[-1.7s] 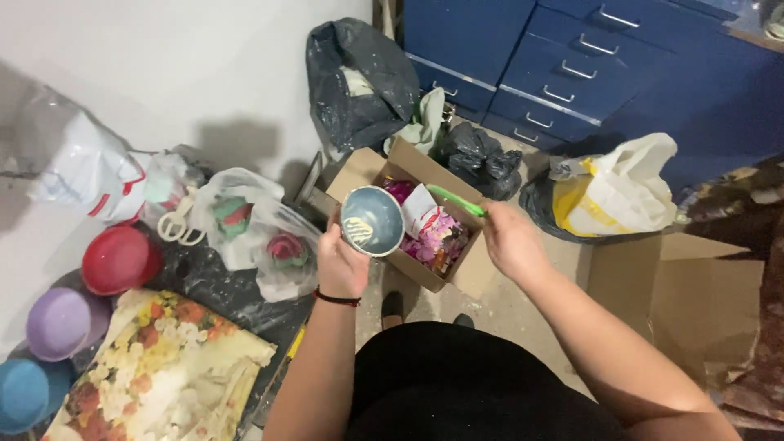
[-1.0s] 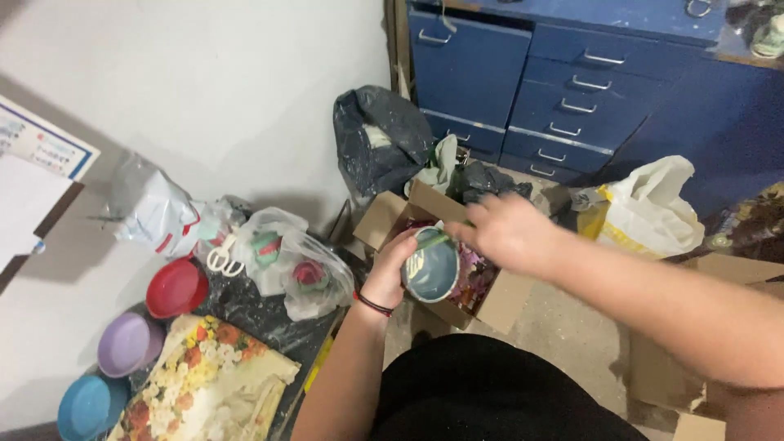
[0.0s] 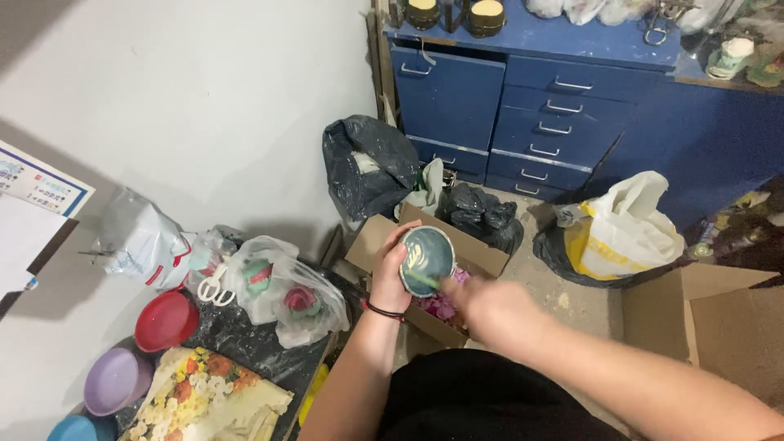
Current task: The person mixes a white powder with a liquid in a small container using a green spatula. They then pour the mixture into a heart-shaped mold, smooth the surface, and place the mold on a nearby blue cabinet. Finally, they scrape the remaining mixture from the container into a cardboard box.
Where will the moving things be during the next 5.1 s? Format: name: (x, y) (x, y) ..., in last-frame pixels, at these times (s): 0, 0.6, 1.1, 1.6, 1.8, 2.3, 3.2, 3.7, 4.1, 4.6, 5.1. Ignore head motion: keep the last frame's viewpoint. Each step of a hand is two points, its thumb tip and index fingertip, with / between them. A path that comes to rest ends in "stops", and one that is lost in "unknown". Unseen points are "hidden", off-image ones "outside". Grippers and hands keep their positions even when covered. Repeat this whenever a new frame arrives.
small blue-gray mixing bowl: (426, 260) (420, 258) (420, 254) (414, 248) (437, 268) (425, 264) (421, 265) (407, 256) (370, 278) (402, 282) (429, 286)
green spatula: (429, 282) (431, 259) (454, 234) (433, 259) (439, 236) (460, 237) (457, 249) (423, 299) (449, 257) (423, 271) (444, 286)
left hand: (406, 242)/(416, 225) (404, 240)/(410, 221) (412, 244)/(411, 220) (369, 228)/(396, 216) (408, 238)/(425, 237) (405, 231)/(421, 233) (418, 244)/(416, 229) (388, 269)/(392, 231) (341, 267)/(347, 258) (376, 257)/(391, 253) (422, 261)/(429, 252)
right hand: (467, 304)/(458, 295) (465, 284)/(457, 274) (479, 248)/(473, 234) (453, 279)/(441, 280) (462, 247)/(452, 232) (476, 245)/(463, 233) (494, 253)/(473, 238) (440, 319)/(426, 324) (478, 273)/(470, 262) (459, 272)/(438, 257) (459, 286)/(473, 303)

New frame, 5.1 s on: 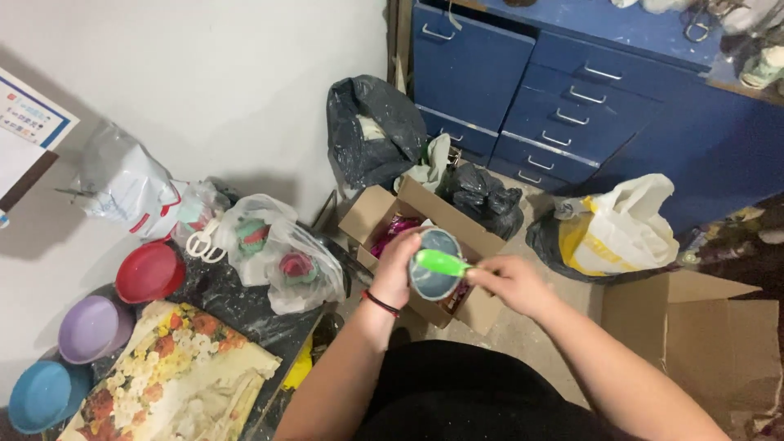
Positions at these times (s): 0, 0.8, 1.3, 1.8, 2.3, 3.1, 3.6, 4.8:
small blue-gray mixing bowl: (435, 263) (425, 243) (421, 245) (411, 234) (385, 239) (363, 365) outside outside
green spatula: (448, 265) (448, 265) (446, 249) (438, 248) (476, 224) (408, 312) outside outside
left hand: (431, 237)/(438, 228) (424, 230)/(421, 210) (398, 216)/(407, 212) (412, 227)/(405, 206) (366, 235)/(362, 219) (352, 364)/(346, 336) outside outside
right hand: (463, 267)/(475, 285) (461, 286)/(463, 270) (484, 258)/(463, 243) (455, 273)/(455, 258) (492, 247)/(486, 238) (427, 308)/(425, 319) outside outside

